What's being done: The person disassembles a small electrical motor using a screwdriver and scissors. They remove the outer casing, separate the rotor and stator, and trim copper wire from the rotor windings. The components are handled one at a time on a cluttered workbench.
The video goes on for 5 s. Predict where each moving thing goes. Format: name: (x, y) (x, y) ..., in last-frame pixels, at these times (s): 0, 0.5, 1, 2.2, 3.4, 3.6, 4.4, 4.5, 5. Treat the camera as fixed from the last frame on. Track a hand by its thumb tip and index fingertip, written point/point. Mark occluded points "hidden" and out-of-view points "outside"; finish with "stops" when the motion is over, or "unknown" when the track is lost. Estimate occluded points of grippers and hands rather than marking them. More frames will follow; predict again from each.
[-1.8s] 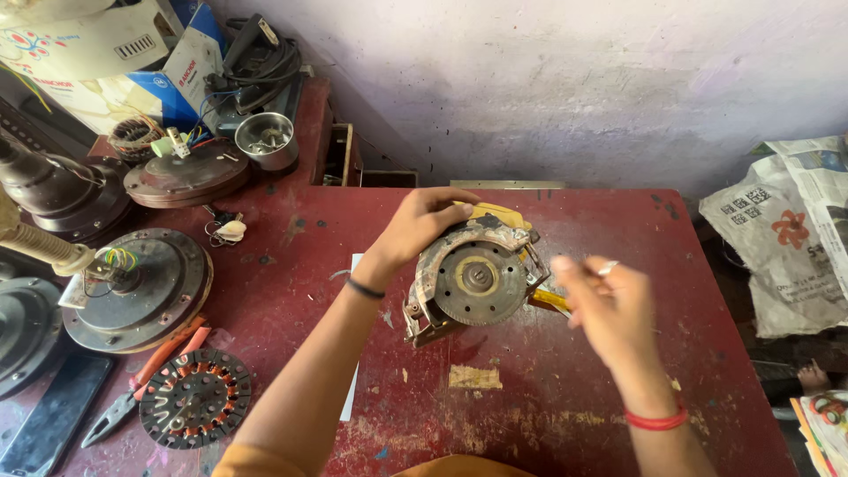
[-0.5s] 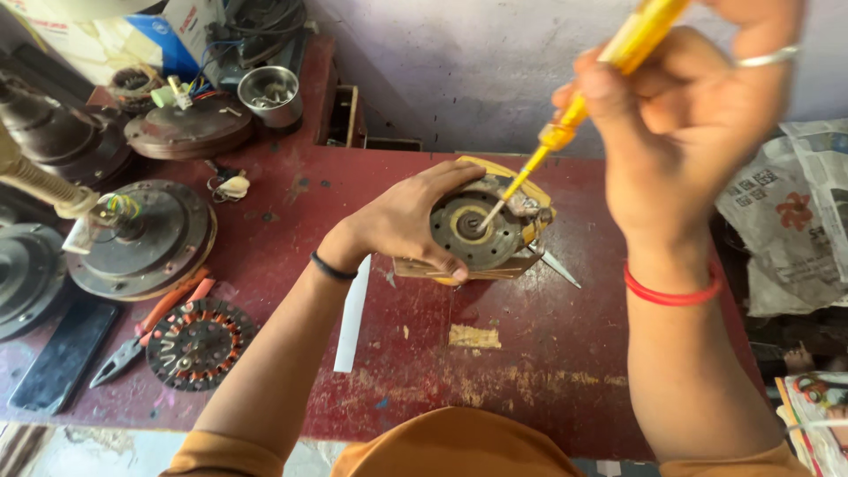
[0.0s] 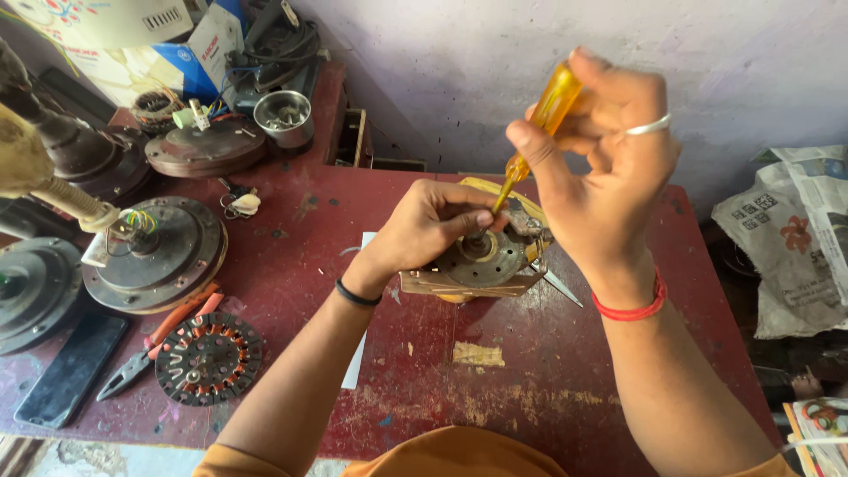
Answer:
yellow electric circular cutter: (477, 245) (485, 238) (483, 241) (475, 222) (479, 233) stops
yellow-handled screwdriver: (522, 162) (506, 170) (501, 167) (539, 149) (524, 150) (522, 140) (510, 145) (509, 144) (499, 141)
left hand: (490, 219)/(507, 208) (484, 299)/(494, 195) (485, 294)/(498, 195) (521, 267)/(457, 183) (508, 186)/(501, 192) (507, 186)/(499, 192) (504, 190)/(500, 190) (505, 199)/(501, 188) (505, 207)/(500, 185)
right hand: (519, 126)/(577, 73) (535, 46)/(528, 111) (519, 40)/(533, 113) outside/(555, 91) (582, 7)/(568, 95) (582, 3)/(564, 95) (516, 43)/(536, 116) (518, 47)/(531, 118) (516, 44)/(495, 111)

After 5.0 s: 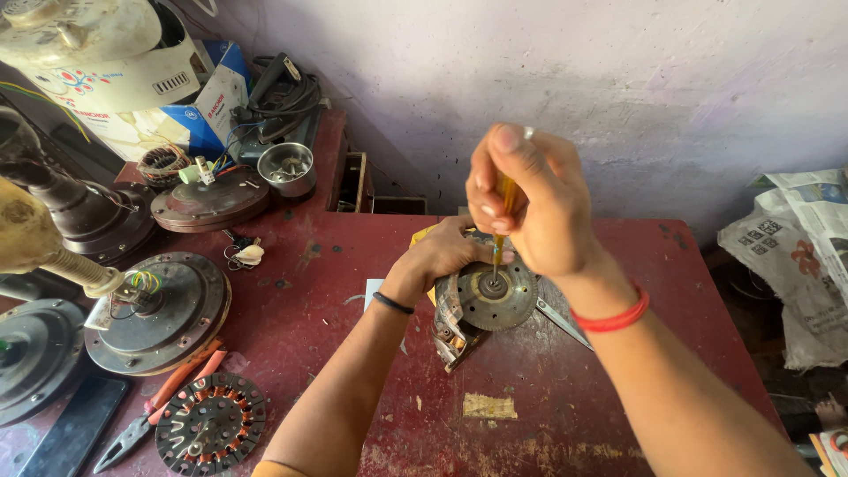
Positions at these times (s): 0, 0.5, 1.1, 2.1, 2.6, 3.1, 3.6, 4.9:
yellow-handled screwdriver: (502, 223) (522, 221) (587, 278) (590, 259) (581, 246) (555, 242) (545, 222) (498, 194)
right hand: (513, 128)/(496, 185) (560, 110)/(528, 159) (507, 151)/(514, 202) (568, 108)/(562, 165) (559, 110)/(555, 164) (531, 119)/(531, 164) (589, 108)/(577, 162) (481, 161)/(517, 212)

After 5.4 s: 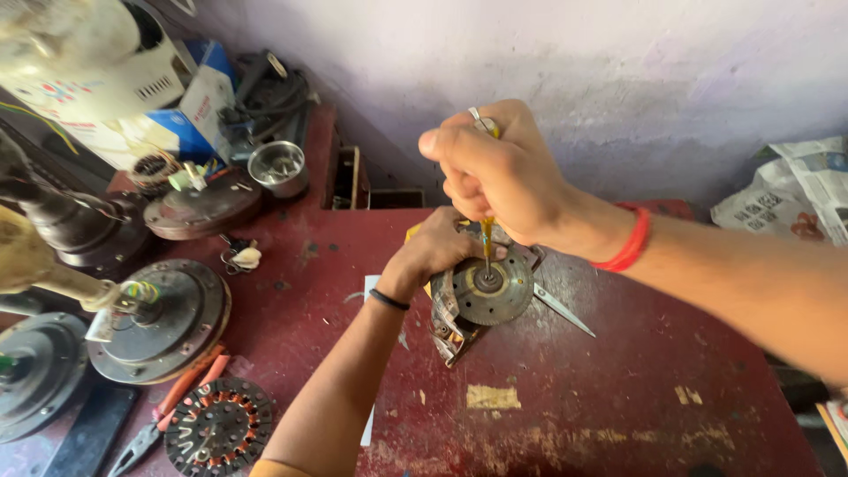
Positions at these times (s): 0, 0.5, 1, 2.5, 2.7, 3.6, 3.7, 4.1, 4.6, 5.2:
yellow-handled screwdriver: (488, 219) (607, 243) (644, 350) stops
left hand: (501, 257)/(495, 229) (482, 244)/(475, 215) (487, 236)/(483, 214) (413, 260)/(416, 235) (420, 270)/(432, 270) (460, 370)/(470, 347) (466, 371)/(476, 342) (463, 375)/(470, 350) (470, 377)/(486, 342) (420, 254)/(421, 259)
right hand: (427, 136)/(485, 174) (586, 231)/(602, 248) (550, 279)/(547, 308) (509, 335)/(546, 267) (515, 317)/(528, 250) (549, 277)/(558, 241) (550, 276)/(558, 243) (549, 277)/(558, 244) (558, 279)/(564, 237) (543, 270)/(556, 241)

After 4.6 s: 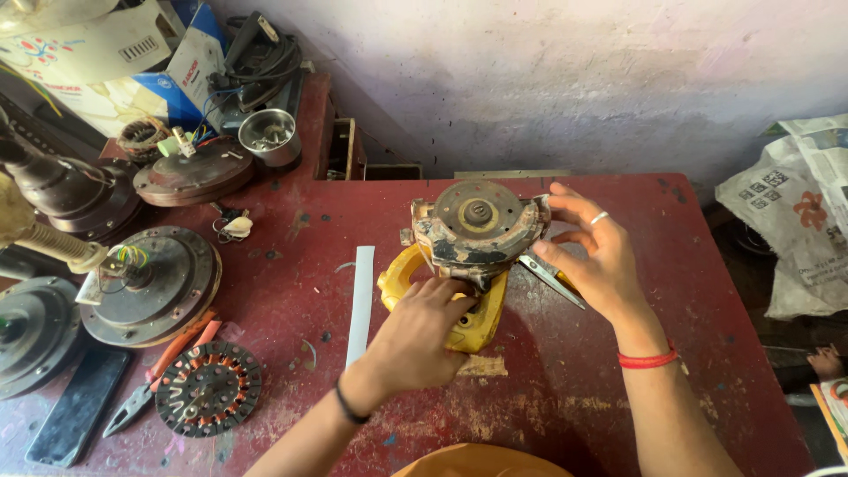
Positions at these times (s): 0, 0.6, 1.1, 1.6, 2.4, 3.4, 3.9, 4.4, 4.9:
left hand: (452, 340)/(468, 307) (404, 221)/(406, 227) (404, 211)/(403, 253) (406, 215)/(401, 248) (402, 217)/(406, 237) (399, 217)/(399, 246) (399, 219)/(399, 247) (396, 221)/(402, 233) (363, 213)/(368, 202)
right hand: (539, 245)/(547, 205) (524, 236)/(539, 208) (526, 240)/(549, 201) (564, 248)/(565, 230) (532, 253)/(550, 191) (533, 238)/(523, 248) (519, 249)/(524, 255) (548, 296)/(555, 276) (573, 290)/(577, 265)

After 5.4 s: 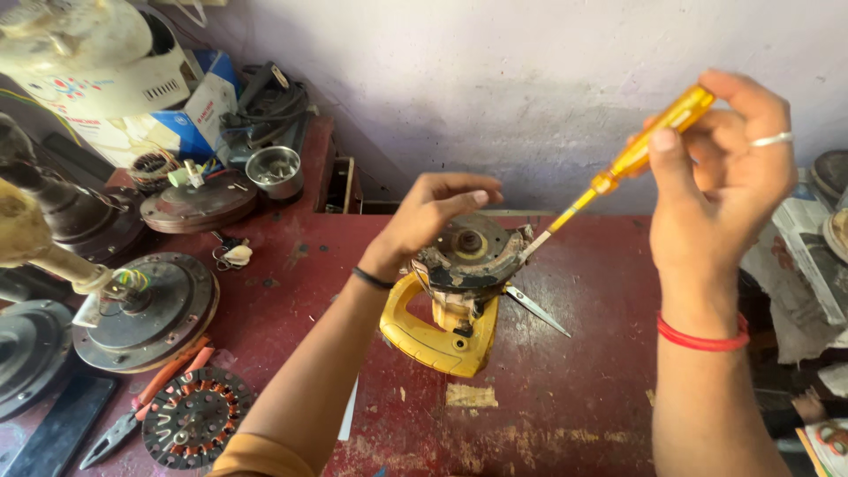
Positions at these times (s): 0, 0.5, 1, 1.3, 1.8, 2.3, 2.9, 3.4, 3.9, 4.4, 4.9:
yellow-handled screwdriver: (612, 175) (522, 169) (505, 164) (496, 165) (503, 175) (476, 160) (645, 246) (600, 331) stops
left hand: (482, 201)/(498, 190) (494, 217)/(499, 217) (487, 209)/(491, 215) (483, 210)/(487, 215) (490, 218)/(493, 220) (479, 207)/(484, 214) (392, 243)/(389, 225) (404, 286)/(397, 269) (415, 262)/(409, 253) (401, 283)/(395, 270) (406, 305)/(396, 274)
right hand: (658, 131)/(695, 96) (531, 128)/(566, 87) (507, 123)/(536, 83) (495, 126)/(520, 88) (477, 94)/(508, 112) (462, 40)/(487, 98) (645, 179)/(647, 225) (557, 234)/(559, 234) (466, 215)/(474, 226) (528, 234)/(514, 228) (517, 272)/(516, 277)

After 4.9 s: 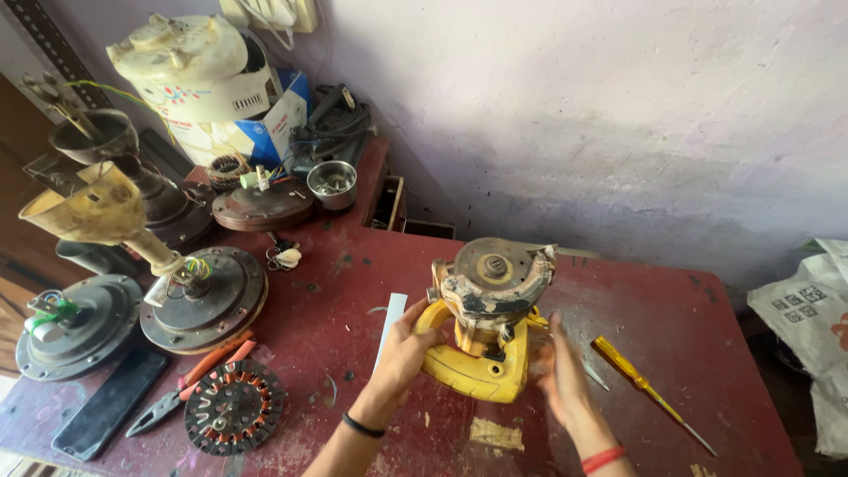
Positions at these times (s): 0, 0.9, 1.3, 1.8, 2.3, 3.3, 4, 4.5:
yellow electric circular cutter: (488, 318) (354, 287) (353, 288) (365, 279) stops
copper-wound fan stator with shaft: (235, 405) (235, 405) (235, 405) (223, 420) (221, 413) (490, 327) (475, 334) (489, 309)
left hand: (441, 333)/(434, 300) (337, 322)/(354, 314) (334, 327)/(353, 333) (248, 355)/(236, 340) (201, 395)/(203, 382) (468, 315)/(464, 318) (438, 358)/(434, 320) (479, 315)/(477, 303)
right hand: (556, 315)/(553, 318) (344, 263)/(359, 279) (345, 249)/(360, 280) (447, 365)/(451, 373) (454, 363)/(457, 373) (524, 356)/(521, 347) (515, 358)/(513, 338) (508, 351)/(523, 326)

